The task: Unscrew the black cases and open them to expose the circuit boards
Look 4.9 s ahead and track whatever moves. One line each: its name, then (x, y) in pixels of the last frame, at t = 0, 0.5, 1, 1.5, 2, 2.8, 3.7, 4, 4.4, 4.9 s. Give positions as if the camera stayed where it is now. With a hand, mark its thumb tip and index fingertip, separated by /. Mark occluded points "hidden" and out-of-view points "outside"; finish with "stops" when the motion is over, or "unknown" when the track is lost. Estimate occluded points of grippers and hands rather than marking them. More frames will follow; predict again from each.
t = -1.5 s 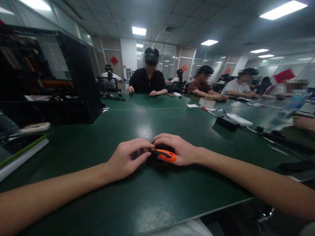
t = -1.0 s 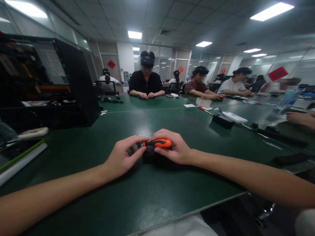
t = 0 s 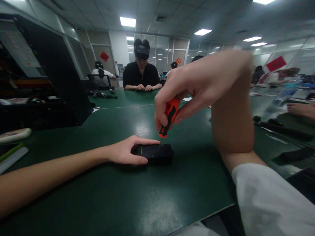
orange and black screwdriver: (168, 121) (158, 123) (159, 124) (157, 124) (155, 126) (146, 121) (147, 124) (144, 123) (146, 123) (159, 112)
black case with green circuit board: (156, 154) (155, 154) (155, 153) (154, 154) (153, 154) (152, 147) (151, 150) stops
flat black case lid: (156, 150) (155, 149) (155, 148) (155, 149) (154, 149) (152, 142) (151, 144) stops
left hand: (149, 164)/(161, 144) (149, 160)/(161, 144) (151, 160)/(161, 144) (151, 161)/(162, 144) (152, 160)/(162, 145) (150, 150)/(156, 139) stops
right hand: (179, 126)/(164, 127) (169, 121)/(157, 121) (168, 126)/(156, 123) (158, 119)/(156, 114) (169, 127)/(154, 121) (141, 128)/(131, 123) (139, 126)/(131, 119) (139, 129)/(132, 121) (139, 125)/(134, 118) (153, 114)/(150, 104)

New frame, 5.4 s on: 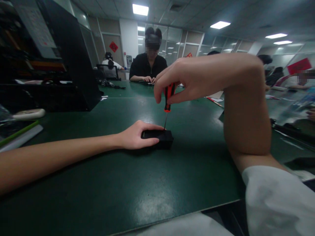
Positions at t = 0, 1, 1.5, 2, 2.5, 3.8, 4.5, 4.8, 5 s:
orange and black screwdriver: (168, 103) (169, 102) (169, 102) (167, 104) (176, 106) hidden (186, 137) (172, 139) (175, 139)
black case with green circuit board: (158, 139) (159, 139) (159, 139) (151, 139) stops
flat black case lid: (158, 134) (159, 135) (159, 135) (151, 135) (153, 137) (153, 137) stops
left hand: (160, 141)/(165, 130) (161, 141)/(165, 130) (160, 141)/(165, 130) (149, 141)/(160, 135) (157, 148)/(161, 137) (158, 148)/(163, 138) (158, 146)/(162, 135) (161, 145)/(162, 134) (161, 144)/(161, 132)
right hand: (165, 105)/(156, 98) (168, 105)/(161, 96) (170, 102)/(159, 92) (170, 103)/(161, 96) (174, 110)/(171, 106) unknown

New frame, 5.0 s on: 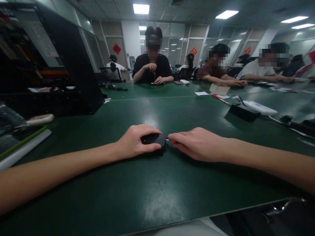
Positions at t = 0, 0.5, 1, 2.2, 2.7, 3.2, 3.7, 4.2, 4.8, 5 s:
orange and black screwdriver: (175, 142) (176, 137) (167, 143) (162, 140) (168, 139) (165, 139) (164, 141) (164, 141) stops
black case with green circuit board: (153, 142) (149, 146) (147, 154) (150, 152) (150, 154) (150, 154) (147, 153) stops
flat black case lid: (154, 138) (149, 140) (147, 149) (149, 148) (148, 148) (148, 145) (135, 125) stops
left hand: (159, 147)/(160, 135) (142, 146)/(144, 134) (139, 153)/(142, 141) (140, 155)/(144, 141) (139, 155)/(144, 141) (139, 152)/(144, 138) (129, 125)/(136, 131) (132, 130)/(136, 124) stops
right hand: (176, 146)/(171, 142) (178, 141)/(174, 136) (172, 147)/(166, 138) (168, 145)/(163, 139) (171, 142)/(165, 136) (169, 145)/(162, 140) (170, 144)/(164, 139) (170, 144)/(164, 140) (164, 161)/(154, 145) (149, 171)/(140, 150)

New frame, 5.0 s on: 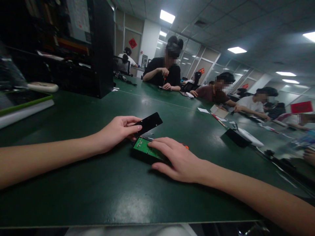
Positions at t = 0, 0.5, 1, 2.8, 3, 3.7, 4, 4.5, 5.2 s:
black case with green circuit board: (150, 151) (235, 134) (259, 157) hidden (258, 159) stops
flat black case lid: (148, 124) (148, 133) (150, 134) hidden hidden (133, 145) stops
left hand: (145, 127)/(148, 123) (145, 131)/(148, 127) (147, 133)/(148, 129) (147, 145)/(155, 142) (147, 145)/(155, 144) (145, 146)/(152, 149) (144, 147)/(151, 151) stops
right hand: (155, 169)/(149, 146) (238, 141)/(234, 122) (257, 155)/(257, 150) unknown

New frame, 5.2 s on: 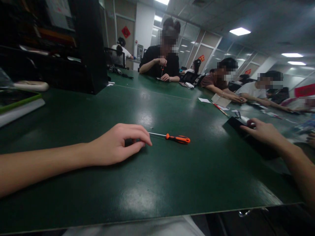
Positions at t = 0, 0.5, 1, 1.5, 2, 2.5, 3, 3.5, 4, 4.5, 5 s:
orange and black screwdriver: (173, 138) (173, 138) (173, 138) (173, 138) (173, 138) (183, 129) (197, 105) (185, 99) (183, 101) (179, 99) (179, 98)
closed black case: (238, 128) (239, 123) (163, 135) (157, 147) (158, 147) (159, 151) (157, 147) (156, 142) (156, 142) (156, 141) (157, 139)
left hand: (144, 143)/(151, 148) (144, 143)/(152, 147) (146, 140)/(155, 124) (148, 151)/(156, 137) (146, 150)/(155, 137) (149, 154)/(163, 143) (150, 150)/(163, 140) (151, 147)/(163, 135) (150, 148)/(161, 135) (151, 147)/(161, 134) (151, 146)/(156, 127)
right hand: (240, 127)/(246, 126) (242, 123)/(245, 121) (185, 140)/(173, 126) (172, 158)/(159, 140) (179, 149)/(169, 125) (193, 132)/(186, 124) (212, 94)/(191, 89) (197, 90)/(180, 86) (197, 92)/(179, 88) (186, 88)/(172, 83) (182, 101)/(175, 96)

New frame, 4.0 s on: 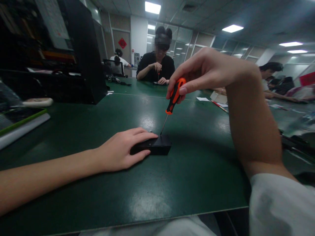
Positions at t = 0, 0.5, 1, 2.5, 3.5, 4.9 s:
orange and black screwdriver: (172, 103) (169, 102) (170, 101) (171, 103) (170, 108) (165, 114)
left hand: (148, 151)/(158, 138) (149, 149)/(158, 136) (149, 149)/(153, 130) (149, 144)/(150, 132) stops
right hand: (183, 94)/(168, 91) (173, 90)/(162, 88) (172, 103)/(166, 99) (168, 107)/(158, 100) (170, 116)/(156, 105) (166, 116)/(159, 113)

